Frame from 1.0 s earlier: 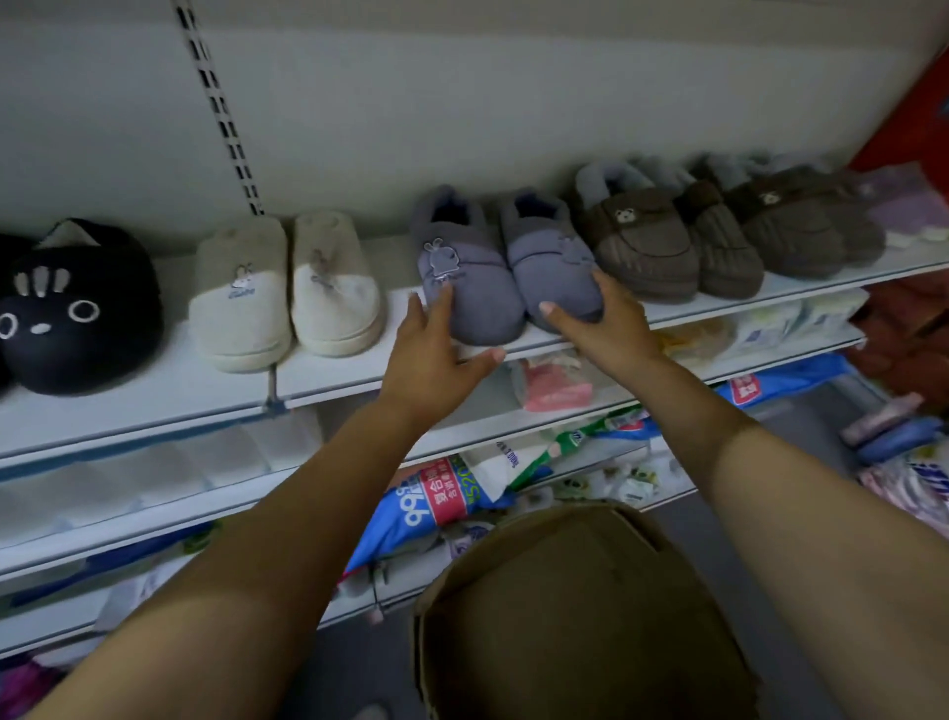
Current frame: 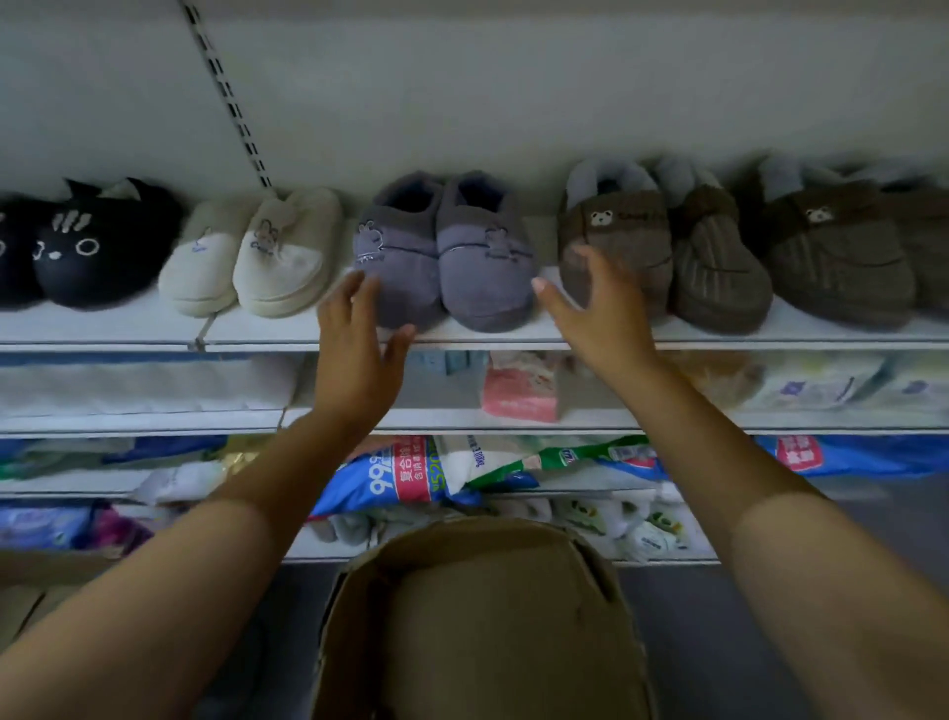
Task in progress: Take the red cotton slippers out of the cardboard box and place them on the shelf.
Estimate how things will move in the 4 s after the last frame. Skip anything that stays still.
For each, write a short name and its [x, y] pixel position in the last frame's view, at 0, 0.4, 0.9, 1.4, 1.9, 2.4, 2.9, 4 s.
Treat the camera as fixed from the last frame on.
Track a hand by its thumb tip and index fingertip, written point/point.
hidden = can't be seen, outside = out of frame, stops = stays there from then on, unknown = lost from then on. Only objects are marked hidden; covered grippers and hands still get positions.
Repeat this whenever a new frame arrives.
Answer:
pair of brown ribbed slippers: [663, 245] [664, 239] [641, 246] [682, 234] stops
pair of dark brown bear slippers: [860, 245] [860, 245] [860, 245] [860, 245] [874, 244] [904, 254] stops
left hand: [409, 329]/[374, 286] [662, 292]/[598, 250] [612, 307]/[570, 259] [840, 290]/[780, 242] [890, 306]/[803, 249] outside outside outside
right hand: [536, 281]/[567, 256] [689, 290]/[734, 250] [680, 289]/[708, 252] outside outside/[943, 252] outside outside outside

